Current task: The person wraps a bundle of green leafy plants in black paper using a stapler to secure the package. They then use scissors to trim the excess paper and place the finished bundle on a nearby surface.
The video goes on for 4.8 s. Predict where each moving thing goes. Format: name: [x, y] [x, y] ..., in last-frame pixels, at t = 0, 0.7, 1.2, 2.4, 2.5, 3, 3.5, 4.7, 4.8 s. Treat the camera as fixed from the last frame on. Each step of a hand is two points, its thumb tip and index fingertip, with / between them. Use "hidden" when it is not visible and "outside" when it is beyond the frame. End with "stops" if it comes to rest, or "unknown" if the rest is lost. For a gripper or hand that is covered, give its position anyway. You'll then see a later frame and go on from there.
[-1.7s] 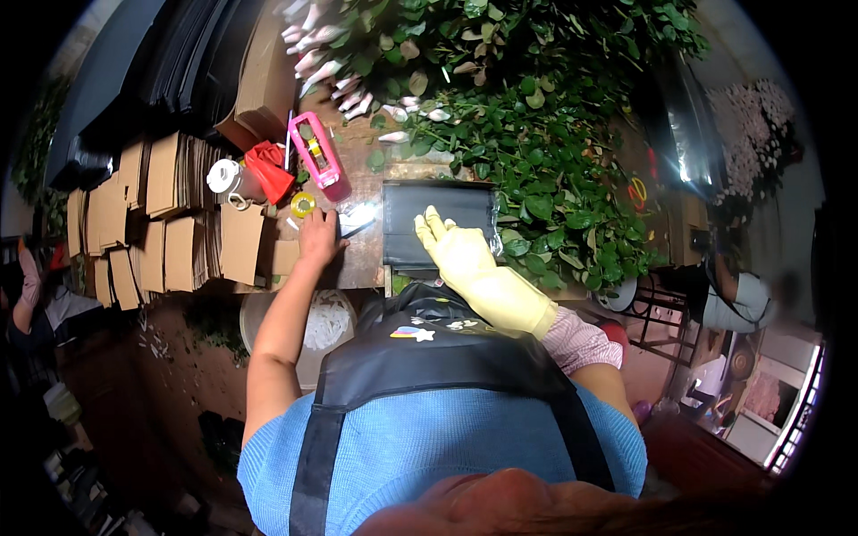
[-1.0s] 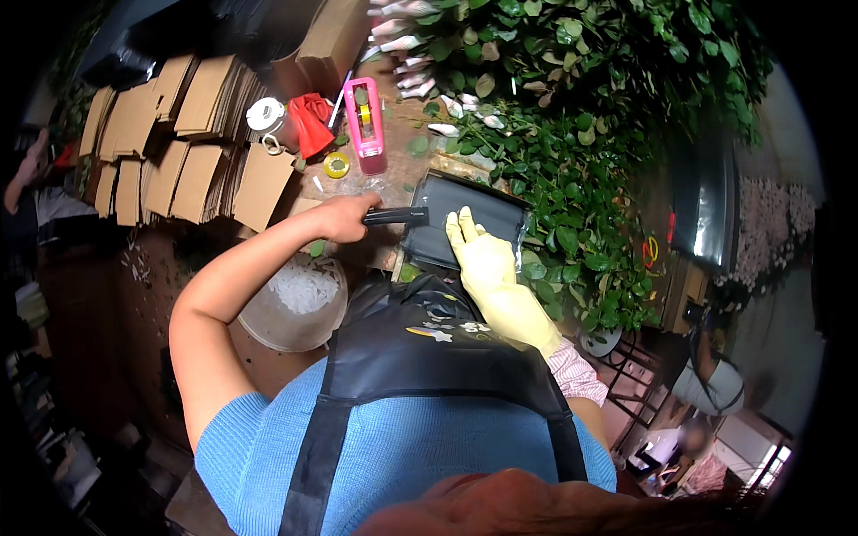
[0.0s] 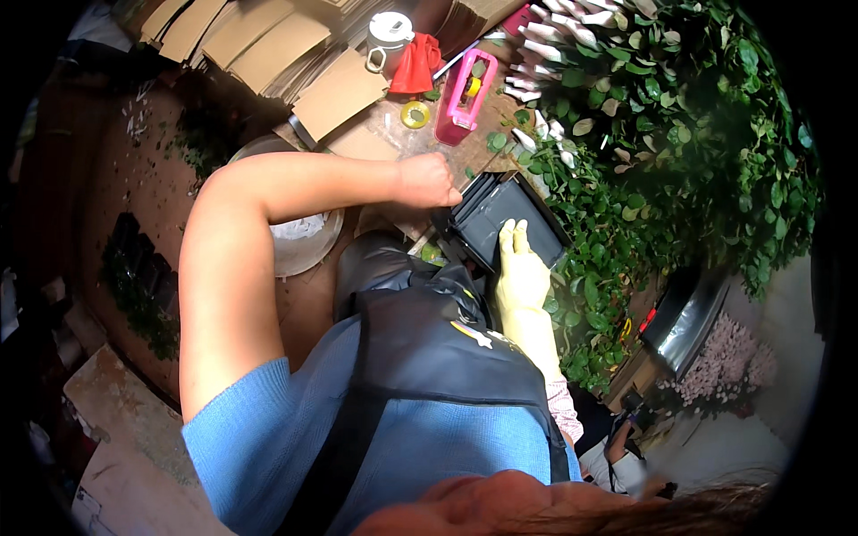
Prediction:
black and silver stapler: [449, 206] [487, 159] [539, 247] [550, 304] [553, 283] [442, 178] [434, 184] stops
rose bundle wrapped in black paper: [543, 255] [545, 265] [557, 274] [533, 266] stops
left hand: [438, 197]/[438, 191] [476, 149]/[479, 144] [508, 284]/[529, 222] [503, 280]/[528, 238] [518, 282]/[526, 229] [431, 190]/[433, 157] [459, 123]/[447, 132] [462, 116]/[453, 127] [470, 173]/[461, 185]
right hand: [515, 265]/[510, 223] [508, 261]/[509, 225] [495, 260]/[528, 218] [532, 321]/[552, 308] [526, 298]/[549, 279] [532, 259]/[556, 241] [531, 276]/[555, 257] [505, 224]/[510, 193] [493, 185]/[468, 174]

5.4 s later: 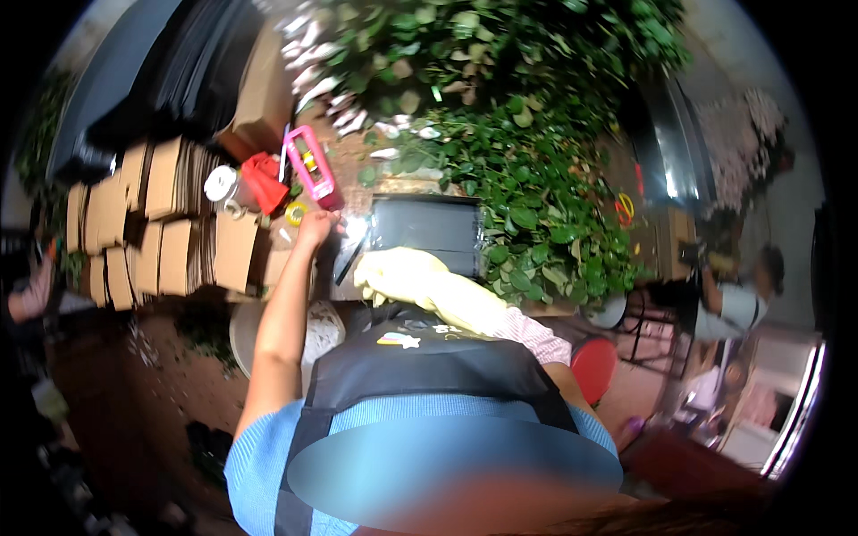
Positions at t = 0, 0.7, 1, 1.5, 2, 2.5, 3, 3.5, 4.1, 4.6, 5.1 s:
rose bundle wrapped in black paper: [471, 241] [471, 241] [471, 241] [471, 241] [514, 239] [560, 348] [582, 501] outside [390, 499] [385, 476] [401, 455]
left hand: [338, 213]/[341, 219] [475, 186]/[491, 171] [487, 192]/[510, 179] [332, 273]/[333, 278] [378, 196]/[411, 205] [569, 339]/[594, 327] [570, 525]/[593, 514] outside [405, 500]/[405, 508] [393, 430]/[413, 428] [400, 435]/[420, 428]
right hand: [368, 275]/[364, 287] [466, 292]/[448, 300] [459, 281]/[447, 287] [336, 279]/[332, 268] [383, 296]/[397, 287] [583, 384]/[585, 361] [589, 526]/[603, 507] outside/[508, 532] [373, 500]/[371, 489] [380, 481]/[370, 479] [396, 443]/[397, 446]

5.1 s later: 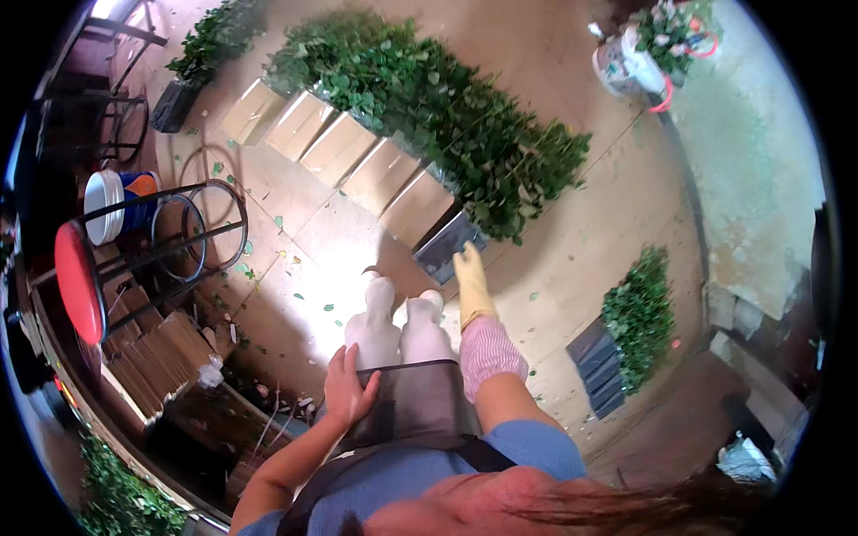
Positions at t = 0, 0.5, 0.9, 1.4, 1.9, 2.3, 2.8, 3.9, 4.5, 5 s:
rose bundle wrapped in black paper: [476, 225] [458, 374] hidden hidden hidden hidden hidden hidden hidden hidden
black corrugated paper sheet: hidden hidden hidden hidden hidden outside outside outside outside [209, 525]
left hand: [378, 375]/[350, 345] [313, 455]/[312, 399] outside/[166, 509] unknown
right hand: [456, 253]/[464, 238] [269, 433]/[239, 403] [117, 504]/outside [121, 476]/[129, 471] outside outside outside/[215, 535] unknown

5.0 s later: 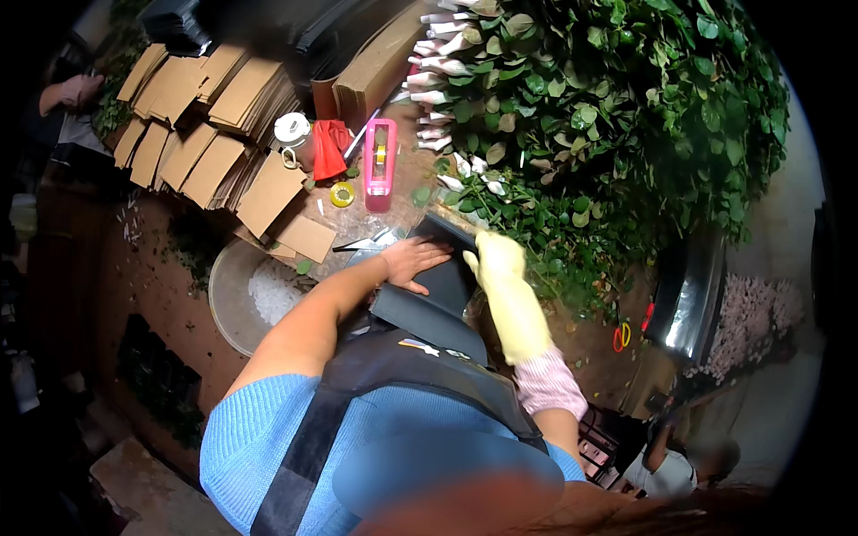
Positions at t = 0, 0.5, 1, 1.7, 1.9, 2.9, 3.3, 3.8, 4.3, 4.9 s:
black corrugated paper sheet: [440, 284] [454, 265] [427, 261] [425, 229] [440, 231] [439, 265] stops
small brown cardboard piece: [269, 194] [269, 194] [269, 194] [275, 214] [287, 224] [402, 261] [415, 252] [404, 265] stops
left hand: [427, 294]/[450, 253] [431, 291]/[456, 254] [414, 289]/[434, 250] [350, 240]/[352, 238] [364, 228]/[358, 223] [372, 255]/[390, 238] [396, 282]/[412, 260] [380, 282]/[407, 259] stops
right hand: [467, 258]/[480, 240] [417, 309]/[417, 294] [400, 308]/[397, 290] [298, 210]/[283, 192] [304, 209]/[302, 198] [412, 266]/[415, 276] [404, 292]/[401, 275] [507, 282]/[505, 277] [668, 85]/[671, 62] unknown

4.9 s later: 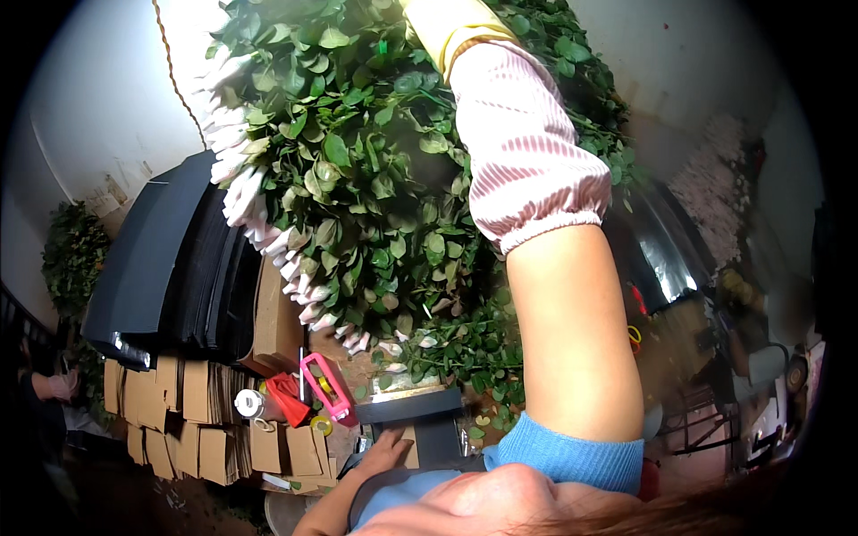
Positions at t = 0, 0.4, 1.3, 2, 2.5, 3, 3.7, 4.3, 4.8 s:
bunch of loose leafy roses: [375, 33] [389, 26] [471, 332] [475, 349] stops
leafy rose stem with white-sleeved bud: hidden hidden hidden [447, 345] [473, 455] [457, 450] [469, 456] [470, 456] [472, 443]
leafy rose stem with white-sleeved bud: hidden hidden hidden hidden hidden [459, 338] [509, 368] [492, 439] [552, 411]
left hand: [402, 464]/[410, 441] [403, 465]/[412, 439] [401, 464]/[410, 437] [402, 463]/[408, 439] [406, 467]/[407, 446] [398, 467]/[395, 455] [404, 466]/[401, 455] [403, 457]/[407, 442] [402, 462]/[406, 453]
right hand: [413, 23]/outside [412, 12]/[413, 8] [517, 342]/[510, 309] [485, 341]/[473, 330] [523, 443]/[517, 443] [455, 338]/[453, 323] [526, 375]/[513, 369] [495, 462]/[495, 460] [576, 405]/[569, 397]

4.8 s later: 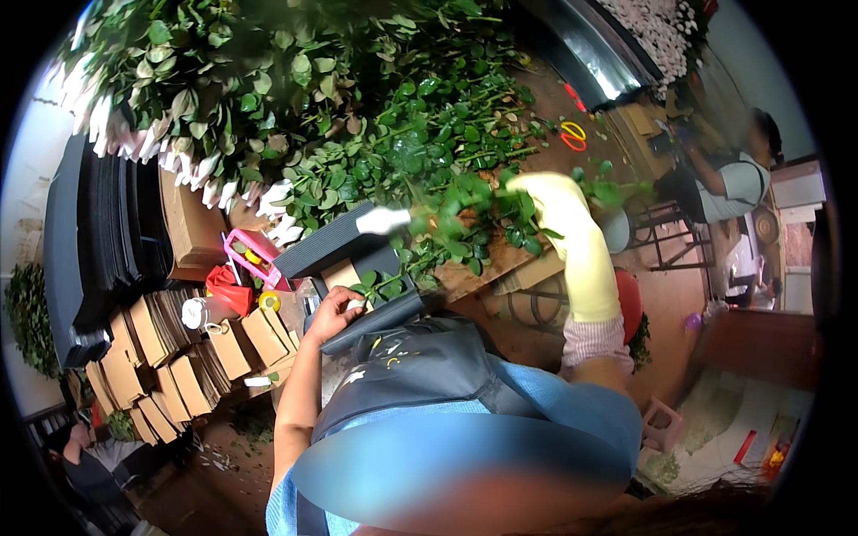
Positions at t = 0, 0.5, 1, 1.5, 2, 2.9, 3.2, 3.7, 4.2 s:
leafy rose stem with white-sleeved bud: [489, 209] [389, 154] hidden hidden hidden hidden hidden hidden hidden
leafy rose stem with white-sleeved bud: hidden hidden [380, 143] [367, 114] [442, 240] [448, 254] [443, 255] [442, 254] [447, 246]
leafy rose stem with white-sleeved bud: hidden hidden hidden hidden hidden hidden hidden [371, 155] [344, 145]
left hand: [358, 310]/[359, 300] [362, 319]/[362, 308] [363, 315]/[358, 306] [364, 317]/[360, 310] [364, 314]/[347, 271] [362, 307]/[359, 295] stops
right hand: [515, 198]/[505, 190] [398, 138]/[393, 132] [392, 133]/[389, 126] [395, 96]/[389, 88] [460, 236]/[467, 240] [399, 152]/[382, 150] [386, 121]/[377, 108] [396, 144]/[391, 140] [393, 112]/[388, 108]

